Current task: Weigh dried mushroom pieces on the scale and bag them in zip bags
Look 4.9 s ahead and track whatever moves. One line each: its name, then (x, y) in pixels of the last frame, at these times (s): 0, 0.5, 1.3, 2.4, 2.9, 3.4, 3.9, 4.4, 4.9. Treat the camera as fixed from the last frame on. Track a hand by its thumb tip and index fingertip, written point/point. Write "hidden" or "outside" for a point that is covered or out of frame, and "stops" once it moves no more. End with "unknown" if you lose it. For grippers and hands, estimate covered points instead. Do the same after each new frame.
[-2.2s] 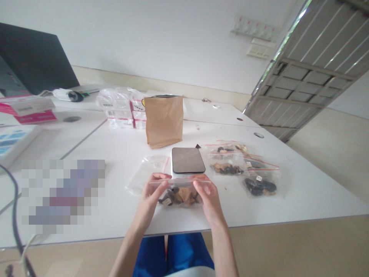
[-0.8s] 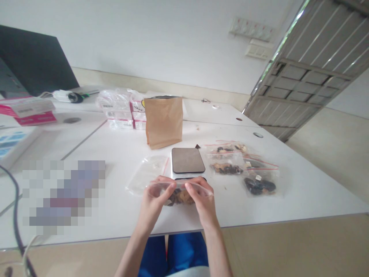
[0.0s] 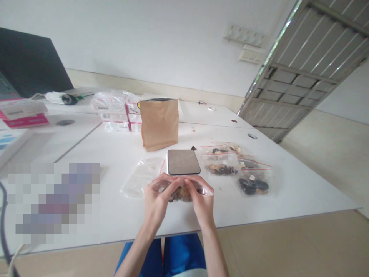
filled zip bag of dried mushrooms: (180, 190) (232, 179) stops
brown paper pouch: (160, 125) (160, 125) (161, 126) (159, 141) (164, 144) (165, 141) (161, 129) stops
handful of dried mushroom pieces: hidden hidden hidden hidden hidden (168, 130) (193, 124) (178, 160) (179, 160)
left hand: (181, 178)/(181, 185) (159, 109)/(162, 94) (147, 106)/(158, 102) (175, 146)/(177, 154) (170, 136)/(177, 142) (157, 125)/(164, 130) (151, 113)/(155, 111) (152, 112)/(154, 111) (155, 112)/(156, 113)
right hand: (186, 179)/(183, 182) (231, 149)/(240, 140) (193, 147)/(186, 145) unknown

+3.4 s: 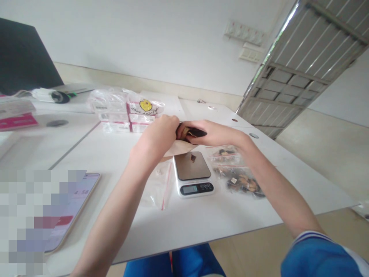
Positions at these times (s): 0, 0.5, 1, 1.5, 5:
brown paper pouch: (176, 144) (171, 132) (170, 131) (171, 132) hidden
handful of dried mushroom pieces: (187, 135) (212, 127) (189, 165) stops
left hand: (169, 128)/(175, 133) (162, 114)/(164, 112) (162, 113)/(163, 112) (166, 112)/(165, 113) unknown
right hand: (188, 141)/(179, 140) (205, 123)/(204, 119) (180, 175)/(180, 158) (193, 154)/(186, 151) (190, 134)/(183, 131)

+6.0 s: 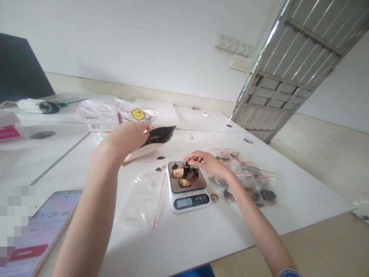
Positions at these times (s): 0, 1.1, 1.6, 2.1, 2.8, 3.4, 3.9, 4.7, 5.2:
handful of dried mushroom pieces: (193, 164) (194, 174) stops
tan and brown dried mushroom piece: (214, 198) (214, 198) (214, 198) (216, 198) (210, 187) (208, 164) (196, 160) hidden hidden
thin dark dried mushroom piece: (160, 158) (160, 158) hidden hidden (167, 161) (167, 159) (168, 152) hidden hidden
right hand: (189, 162)/(183, 160) (199, 172)/(194, 169) (205, 182)/(202, 173) (211, 200)/(204, 186) (212, 188)/(207, 189) (210, 165)/(207, 165) (195, 164)/(195, 162) (204, 161)/(199, 160) (206, 176)/(202, 174)

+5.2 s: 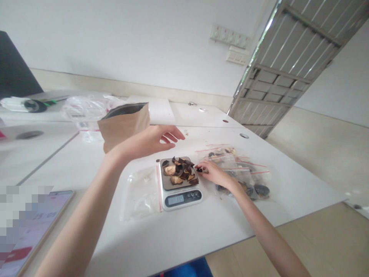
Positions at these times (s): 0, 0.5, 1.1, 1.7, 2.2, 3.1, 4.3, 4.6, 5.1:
brown paper pouch: (125, 129) (125, 129) (125, 129) (125, 129) (125, 129) (125, 129) (125, 129) (124, 133) (127, 138)
small dark dried mushroom piece: (158, 161) (158, 161) (158, 161) (158, 161) (151, 148) (126, 98) hidden hidden hidden
small dark dried mushroom piece: hidden hidden hidden hidden hidden hidden (171, 146) (136, 88) (126, 111)
left hand: (173, 144)/(180, 140) (178, 149)/(184, 147) (171, 148)/(180, 147) (158, 145)/(163, 143) unknown
right hand: (199, 172)/(195, 170) (194, 171)/(193, 170) (197, 166)/(195, 167) (169, 157)/(165, 157) (157, 162)/(161, 160) (152, 160)/(151, 158) (169, 143)/(172, 141) (134, 84)/(136, 81) (129, 110)/(130, 110)

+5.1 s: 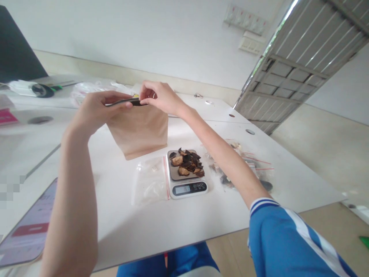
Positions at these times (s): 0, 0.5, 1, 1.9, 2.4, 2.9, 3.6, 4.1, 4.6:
small brown dried mushroom sliver: hidden hidden (201, 162) (205, 163) (223, 186) (221, 188) (220, 188) (208, 175) (139, 94)
left hand: (135, 105)/(132, 98) (135, 101)/(130, 94) (138, 92)/(126, 69) (148, 205)/(149, 187) (149, 201)/(149, 188) (149, 201)/(149, 188) (149, 200)/(149, 188) (150, 201)/(149, 187) (149, 201)/(151, 186)
right hand: (141, 100)/(141, 100) (181, 121)/(173, 122) (204, 165)/(200, 163) (207, 164)/(207, 163) (225, 188)/(226, 187) (223, 188)/(223, 188) (223, 189)/(222, 188) (212, 176)/(210, 174) (142, 94)/(139, 92)

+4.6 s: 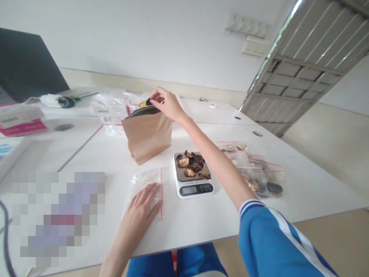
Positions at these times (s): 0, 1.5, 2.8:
empty clear zip bag: (145, 192) (144, 196) (166, 168)
left hand: (158, 200)/(160, 186) (158, 195)/(156, 185) (148, 158)/(150, 160)
right hand: (151, 101)/(149, 99) (176, 227)/(172, 234) (201, 177)/(203, 161)

